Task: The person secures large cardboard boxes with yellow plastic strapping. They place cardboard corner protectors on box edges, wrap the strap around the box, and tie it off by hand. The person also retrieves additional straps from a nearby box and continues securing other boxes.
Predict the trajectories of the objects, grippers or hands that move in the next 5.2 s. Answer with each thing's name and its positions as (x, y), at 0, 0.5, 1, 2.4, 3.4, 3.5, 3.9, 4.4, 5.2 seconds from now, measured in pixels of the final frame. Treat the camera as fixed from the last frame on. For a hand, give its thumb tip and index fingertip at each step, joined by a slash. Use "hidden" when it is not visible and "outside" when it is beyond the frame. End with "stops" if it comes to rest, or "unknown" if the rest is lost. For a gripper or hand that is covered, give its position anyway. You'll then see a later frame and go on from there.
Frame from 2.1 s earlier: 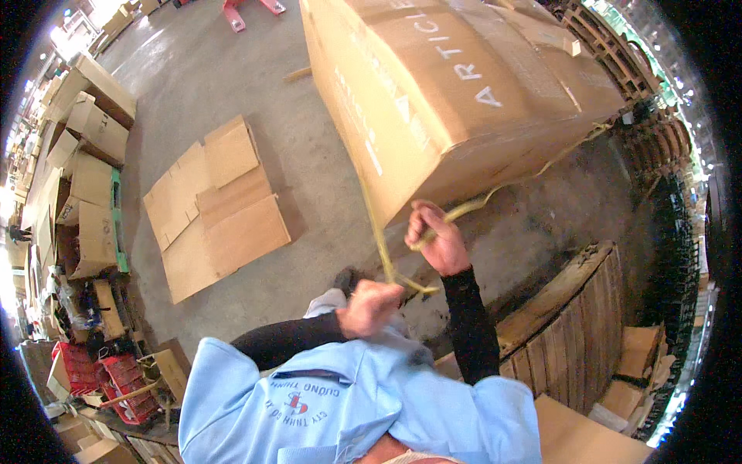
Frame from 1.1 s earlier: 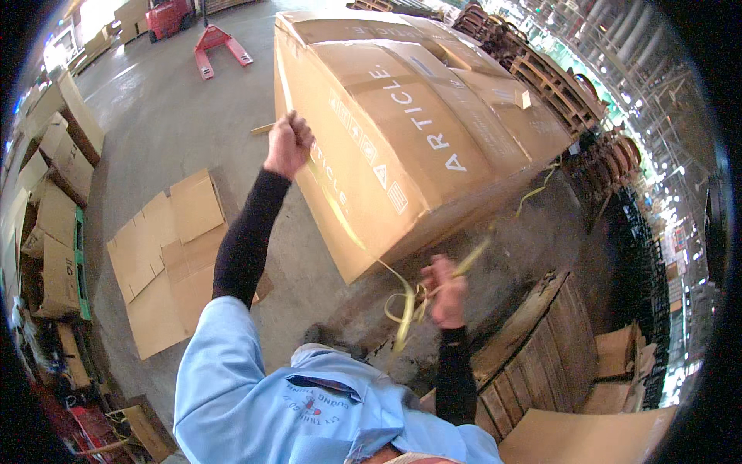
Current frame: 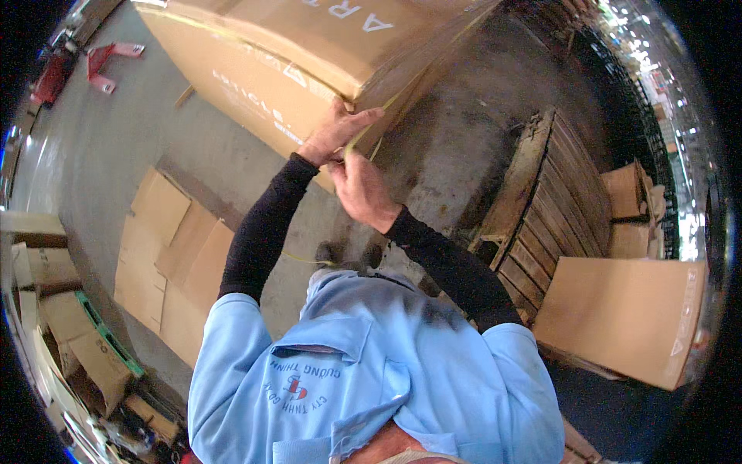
yellow plastic strap: (352, 139) (340, 150) (350, 124) (375, 136) (351, 142) (354, 150) (350, 123) (362, 108) (366, 104)
left hand: (371, 106)/(361, 110) (353, 116)/(346, 119) (355, 118)/(345, 120) (285, 120)/(287, 136) (368, 161)/(376, 157) (372, 163)/(381, 164) (396, 168)/(393, 164) (360, 139)/(378, 131) (356, 93)/(372, 98)
right hand: (331, 165)/(338, 163) (317, 229)/(325, 208) (357, 107)/(359, 113) (380, 129)/(370, 133) (349, 134)/(357, 132) (350, 140)/(357, 141) (324, 119)/(345, 128) (357, 108)/(371, 120) (359, 114)/(367, 125)

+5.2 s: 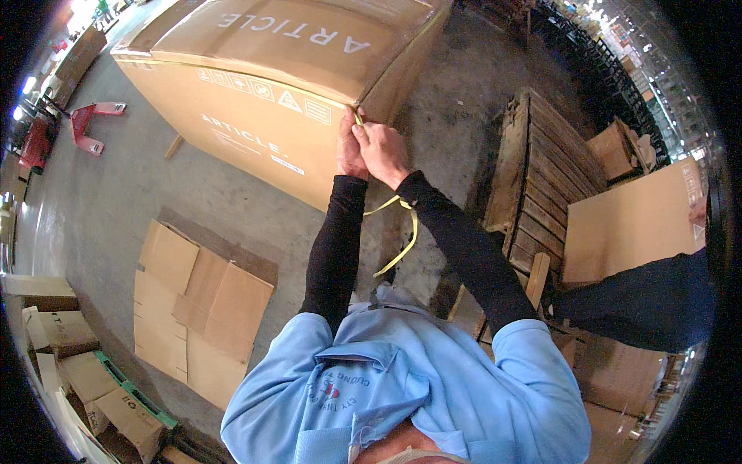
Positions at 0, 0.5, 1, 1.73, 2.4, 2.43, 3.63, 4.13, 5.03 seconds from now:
yellow plastic strap: (356, 116) (369, 27) (349, 8) (328, 11) (309, 8) (311, 7) (329, 31) (346, 50) (341, 75)
left hand: (345, 108)/(360, 109) (350, 17)/(362, 17) (328, 6)/(323, 8) (334, 18)/(326, 25) (307, 17)/(300, 21) (309, 14)/(301, 19) (329, 48)/(322, 40) (327, 64)/(321, 49) (320, 92)/(316, 82)
right hand: (352, 125)/(361, 135) (370, 33)/(379, 50) (421, 7)/(424, 7) outside (312, 3)/(310, 2) (315, 5)/(315, 4) (353, 48)/(355, 44) (380, 74)/(383, 73) (370, 101)/(378, 108)

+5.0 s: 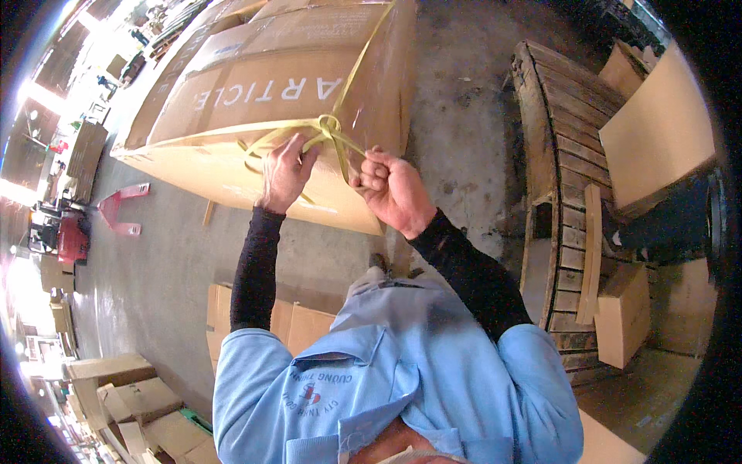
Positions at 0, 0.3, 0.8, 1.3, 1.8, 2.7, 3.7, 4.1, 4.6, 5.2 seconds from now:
yellow plastic strap: (328, 125) (317, 110) (310, 85) (328, 131) (337, 149) (314, 116) (240, 131) (244, 119) (244, 107) (253, 89)
left hand: (317, 147)/(309, 138) (311, 135)/(296, 125) (272, 94)/(285, 80) (292, 149)/(302, 139) (302, 174)/(308, 170) (287, 123)/(318, 120) (227, 130)/(228, 147) (246, 115)/(252, 119) (241, 97)/(258, 100) (250, 82)/(267, 83)
right hand: (365, 145)/(376, 150) (359, 124)/(375, 133) (380, 76)/(378, 78) (390, 144)/(371, 143) (385, 187)/(371, 174) (370, 139)/(344, 130) (261, 105)/(241, 109) (260, 90)/(245, 98) (259, 76)/(248, 77) (261, 81)/(255, 81)

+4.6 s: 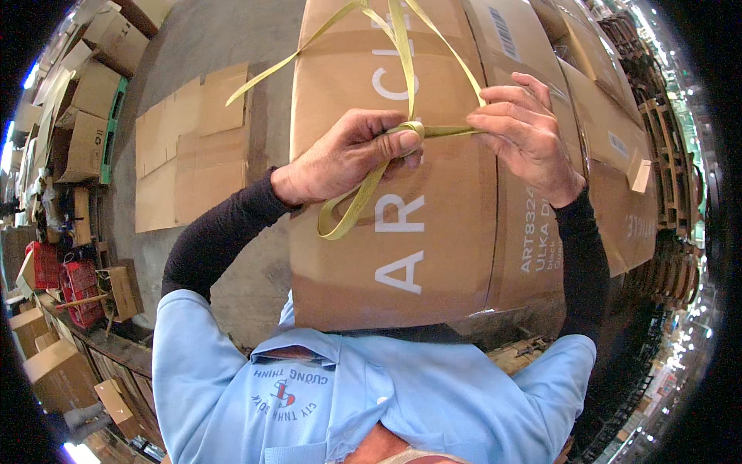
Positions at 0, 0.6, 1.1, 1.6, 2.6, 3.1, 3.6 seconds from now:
yellow plastic strap: (412, 130) (451, 132) (459, 96) (461, 92) (367, 249) (352, 269) (302, 316)
left hand: (423, 135)/(428, 153) (462, 132)/(465, 156) (467, 85)/(476, 107) (475, 65)/(462, 76) (387, 153)/(424, 182) (331, 185)/(338, 199) (264, 235)/(270, 255)
right hand: (478, 133)/(472, 120) (471, 136)/(466, 132) (483, 130)/(504, 102) (452, 177)/(454, 137) (342, 391)/(342, 373) (314, 382)/(320, 366) (264, 373)/(265, 376)

